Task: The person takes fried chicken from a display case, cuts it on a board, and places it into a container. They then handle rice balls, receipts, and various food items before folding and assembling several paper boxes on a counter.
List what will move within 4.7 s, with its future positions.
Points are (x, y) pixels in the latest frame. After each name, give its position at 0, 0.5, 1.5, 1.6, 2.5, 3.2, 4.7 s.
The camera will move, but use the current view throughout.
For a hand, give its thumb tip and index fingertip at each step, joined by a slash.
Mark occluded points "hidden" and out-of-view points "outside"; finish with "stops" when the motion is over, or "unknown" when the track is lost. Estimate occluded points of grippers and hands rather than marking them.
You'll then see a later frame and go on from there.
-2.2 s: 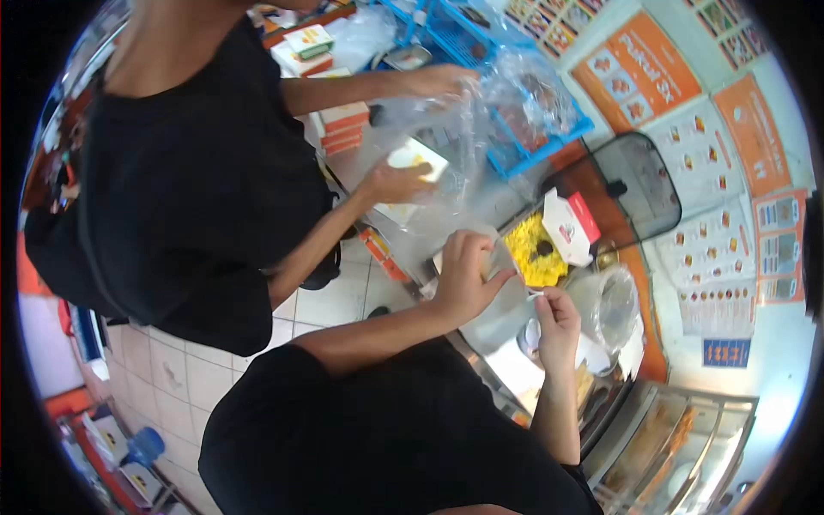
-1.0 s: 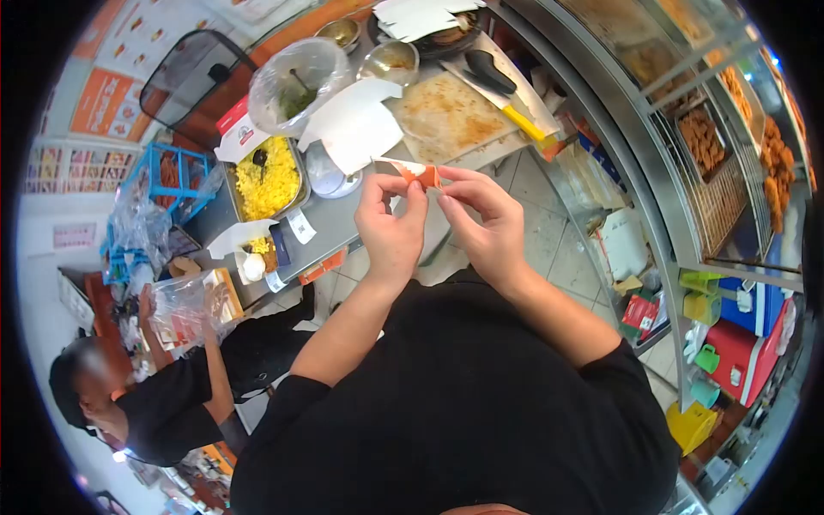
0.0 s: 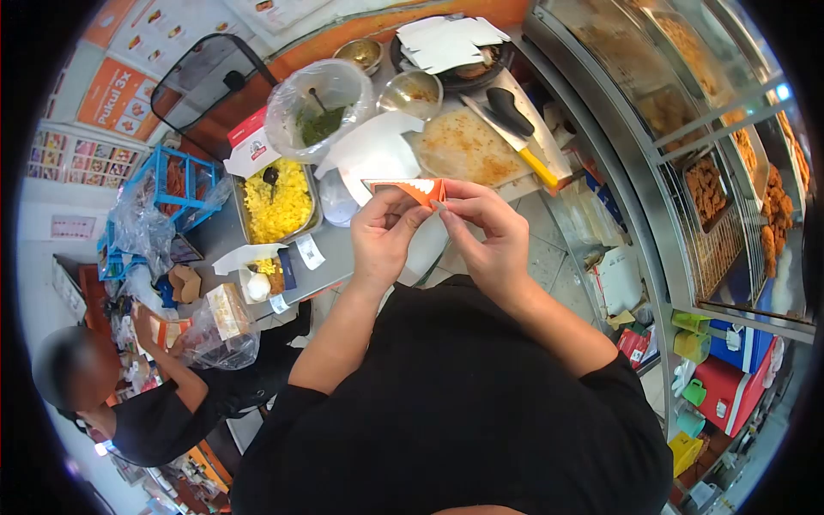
small white, orange and green paper box: (420, 216) (300, 188) (332, 232) (334, 226) (338, 231) stops
left hand: (423, 203)/(417, 192) (272, 187)/(277, 178) (294, 226)/(306, 234) (300, 222)/(308, 230) (685, 212)/(693, 210) unknown
right hand: (444, 213)/(446, 202) (288, 205)/(276, 177) (328, 219)/(330, 217) (341, 212)/(341, 212) (628, 327)/(624, 322) (706, 324)/(701, 319) (707, 156)/(683, 152)

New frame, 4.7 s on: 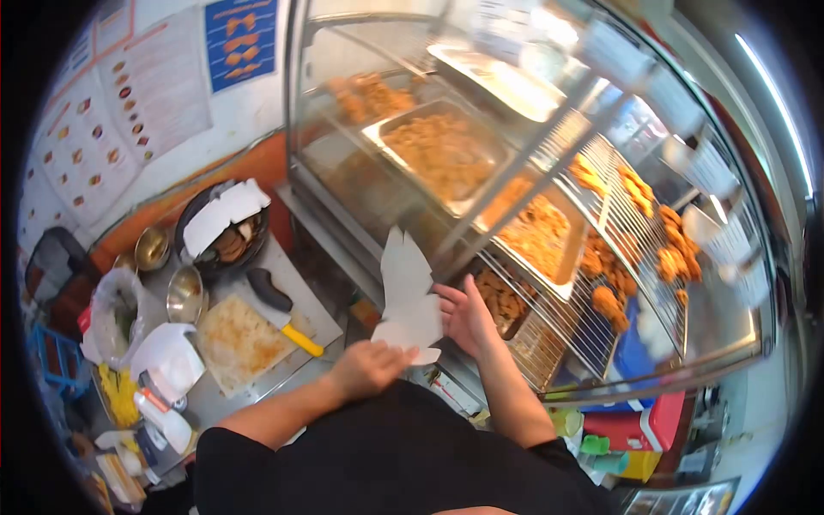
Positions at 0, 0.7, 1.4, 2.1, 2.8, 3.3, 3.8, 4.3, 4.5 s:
large white, yellow and green paper box: (408, 299) (473, 469) outside outside outside outside outside outside outside
left hand: (394, 362)/(410, 347) (421, 451)/(427, 438) (359, 512)/(355, 509) outside outside outside outside outside outside
right hand: (462, 280)/(438, 283) (505, 447)/(488, 436) (400, 514)/(395, 504) outside outside outside outside outside outside

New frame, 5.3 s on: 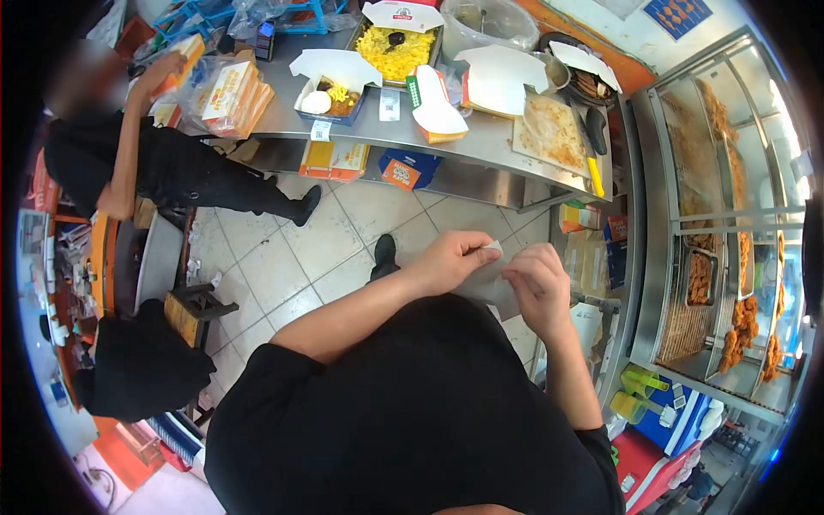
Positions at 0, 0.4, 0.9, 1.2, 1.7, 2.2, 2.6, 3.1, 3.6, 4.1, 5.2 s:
large white, yellow and green paper box: (489, 281) (407, 182) (375, 122) (357, 119) (333, 74) (272, 70) (255, 58) (234, 53) (255, 73) (298, 64) (313, 75)
left hand: (496, 253)/(494, 256) (417, 150)/(416, 154) (367, 115)/(363, 118) (351, 103)/(347, 105) (314, 63)/(320, 62) (259, 66)/(267, 66) (238, 63)/(247, 61) (219, 65)/(221, 61) (242, 75)/(239, 75) (264, 86)/(263, 62) (252, 98)/(255, 88)
right hand: (511, 267)/(513, 261) (451, 157)/(440, 146) (391, 110)/(389, 98) (384, 96)/(377, 90) (346, 43)/(341, 37) (283, 45)/(286, 40) (253, 63)/(256, 56) (232, 66)/(236, 58) (236, 93)/(252, 78) (297, 68)/(297, 67) (276, 82)/(278, 86)

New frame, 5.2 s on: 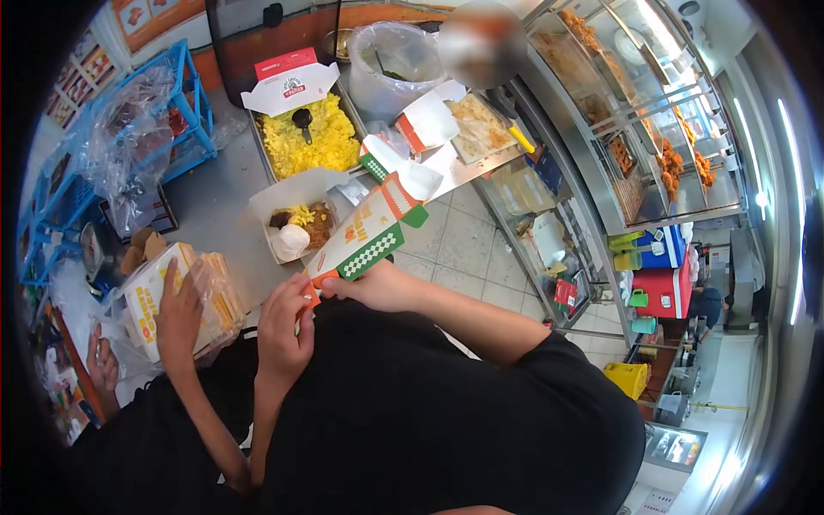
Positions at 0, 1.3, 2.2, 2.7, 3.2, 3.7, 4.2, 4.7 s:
large white, yellow and green paper box: (367, 238) (424, 173) (329, 228) (297, 313) (297, 294) (308, 279) (289, 278) (280, 276)
left hand: (306, 307)/(304, 296) (369, 203)/(368, 200) (302, 269)/(296, 261) (275, 327)/(274, 331) (272, 312)/(270, 310) (279, 303)/(275, 303) (285, 287)/(286, 283) (283, 268)/(277, 263)
right hand: (329, 273)/(319, 272) (383, 194)/(365, 188) (315, 267)/(302, 253) (310, 291)/(316, 282) (315, 269)/(320, 271) (332, 265)/(333, 261) (319, 269)/(318, 262) (308, 295)/(297, 281)

